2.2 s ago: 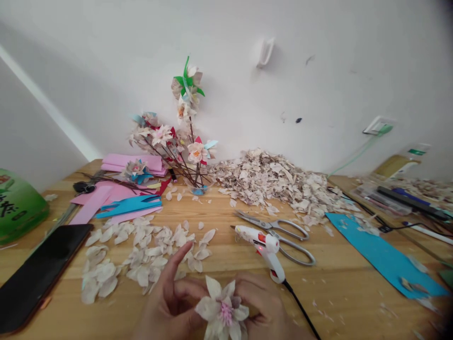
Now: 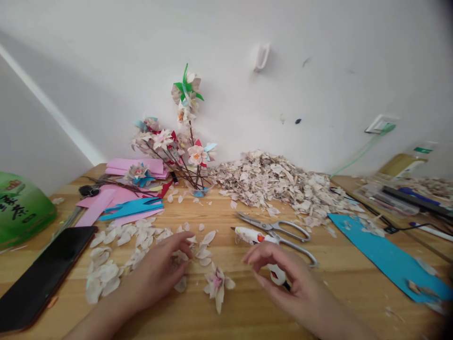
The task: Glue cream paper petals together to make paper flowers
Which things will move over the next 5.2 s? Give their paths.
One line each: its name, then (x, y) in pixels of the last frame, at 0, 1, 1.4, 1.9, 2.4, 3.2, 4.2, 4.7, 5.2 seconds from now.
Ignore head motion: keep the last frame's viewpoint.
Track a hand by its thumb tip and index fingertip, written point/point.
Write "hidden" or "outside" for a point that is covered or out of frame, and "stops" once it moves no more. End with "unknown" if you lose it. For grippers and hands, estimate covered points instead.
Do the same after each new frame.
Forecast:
white hot glue gun: (259, 240) (259, 240) (259, 240) (259, 240) (259, 240) (261, 276) (257, 279) (260, 279) (261, 277)
cream paper petal: hidden (215, 279) (216, 276) (212, 275) (195, 261) (198, 264) stops
left hand: (184, 259)/(195, 236) (213, 276)/(198, 250) (209, 270)/(201, 250) (208, 270)/(197, 245) (196, 256)/(186, 237) (196, 259)/(183, 244) (198, 260)/(185, 244) stops
right hand: (261, 275)/(249, 265) (223, 278)/(235, 258) (223, 275)/(237, 259) (241, 265)/(251, 253) unknown

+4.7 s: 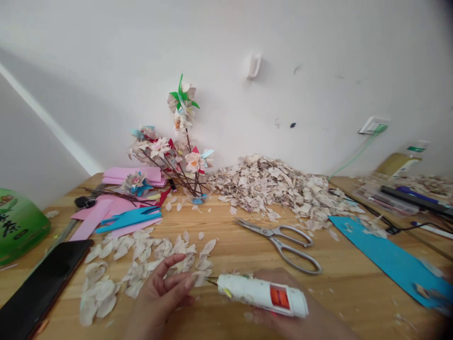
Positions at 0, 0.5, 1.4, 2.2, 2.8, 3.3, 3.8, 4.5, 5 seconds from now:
cream paper flower with pink center: (221, 310) (221, 310) (221, 310) (221, 310) (221, 310) (230, 286) (234, 255) (221, 229) (217, 234)
white hot glue gun: (262, 296) (263, 294) (264, 296) (263, 246) (259, 241) (263, 237) stops
cream paper petal: (200, 279) (200, 279) (200, 280) (193, 271) (184, 263) (185, 263) (187, 226) (200, 232) (175, 206)
left hand: (197, 274)/(184, 257) (198, 276)/(185, 257) (195, 278)/(184, 259) (192, 269)/(179, 252) (183, 261)/(172, 245) (183, 262)/(173, 248) (183, 222)/(169, 212) (199, 226)/(187, 213) (171, 200)/(160, 191)
right hand: (248, 316)/(245, 310) (248, 316)/(248, 315) (249, 317)/(249, 316) (252, 255)/(254, 249) (276, 254)/(266, 233) (245, 289)/(225, 249) (227, 256)/(238, 211) (219, 232)/(237, 203) (217, 240)/(233, 204)

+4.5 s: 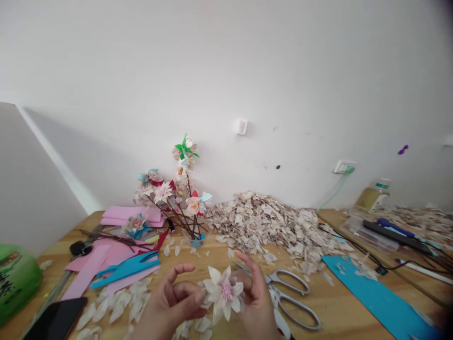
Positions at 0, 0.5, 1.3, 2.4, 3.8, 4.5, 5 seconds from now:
cream paper flower with pink center: (225, 293) (223, 303) outside outside (207, 315) (217, 274) (206, 297)
cream paper petal: (206, 294) (183, 264) hidden hidden hidden hidden hidden
left hand: (206, 289)/(192, 270) (181, 260)/(168, 247) outside/(230, 330) unknown
right hand: (222, 289)/(237, 256) (221, 301)/(234, 259) outside/(206, 322) (221, 338)/(213, 292) (205, 328)/(213, 299) (216, 281)/(217, 294) (204, 311)/(199, 311)

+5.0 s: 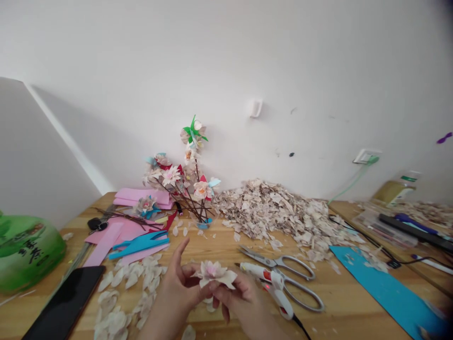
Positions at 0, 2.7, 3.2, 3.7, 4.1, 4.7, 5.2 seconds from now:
cream paper flower with pink center: (214, 274) hidden hidden (224, 336) stops
cream paper petal: hidden hidden hidden (180, 271) (201, 253) (215, 271) (217, 273)
right hand: (213, 286)/(207, 286) (199, 328)/(192, 315) (176, 339)/(161, 323) (186, 276)/(198, 259) (205, 261)/(216, 253) (219, 260)/(229, 255) (225, 263)/(235, 261)

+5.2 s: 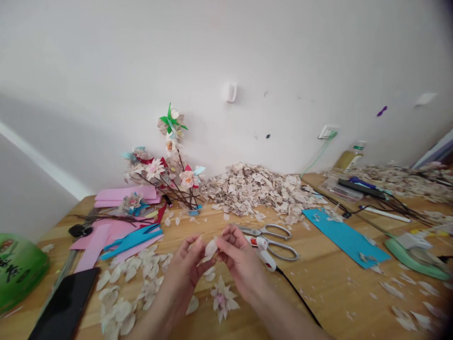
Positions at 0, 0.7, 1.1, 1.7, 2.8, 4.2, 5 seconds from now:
white hot glue gun: (259, 245) (259, 245) (246, 241) (244, 242) (245, 247) (246, 247) (242, 232)
cream paper petal: (210, 248) (203, 238) (198, 236) (199, 235) (202, 238) (204, 238) (196, 236)
left hand: (204, 238)/(200, 237) (200, 238)/(189, 235) (196, 234)/(180, 229) (196, 234)/(178, 226) (202, 236)/(180, 227) (204, 236)/(182, 228) (192, 235)/(183, 229)
right hand: (216, 238)/(225, 235) (283, 243)/(280, 230) (243, 251)/(244, 246) (234, 257)/(246, 271) (237, 254)/(236, 259) (239, 256)/(230, 244) (239, 238)/(244, 228)

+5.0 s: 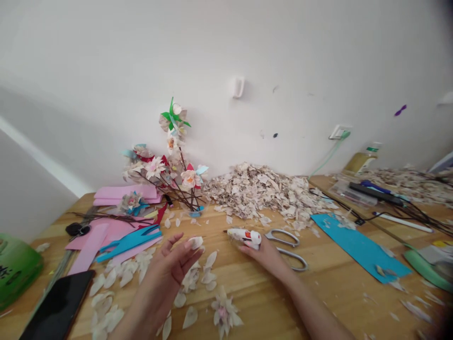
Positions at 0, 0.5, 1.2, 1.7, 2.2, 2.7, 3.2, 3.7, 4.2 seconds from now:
cream paper flower with pink center: (224, 313) (224, 313) (235, 301) (235, 316) (234, 314) (234, 300) (231, 293) stops
cream paper petal: (196, 243) (193, 237) (194, 249) (216, 286) (220, 294) (223, 281) stops
left hand: (191, 242)/(183, 233) (188, 238)/(179, 229) (196, 248)/(181, 227) (213, 294)/(215, 245) (224, 306)/(223, 254) (220, 297)/(215, 243) (221, 286)/(211, 245) (223, 292)/(214, 247) (228, 290)/(216, 247)
right hand: (242, 244)/(247, 232) (244, 303)/(220, 268) (235, 293)/(230, 253) (234, 300)/(226, 260) (232, 302)/(226, 264) (233, 294)/(232, 259) (226, 298)/(236, 262) stops

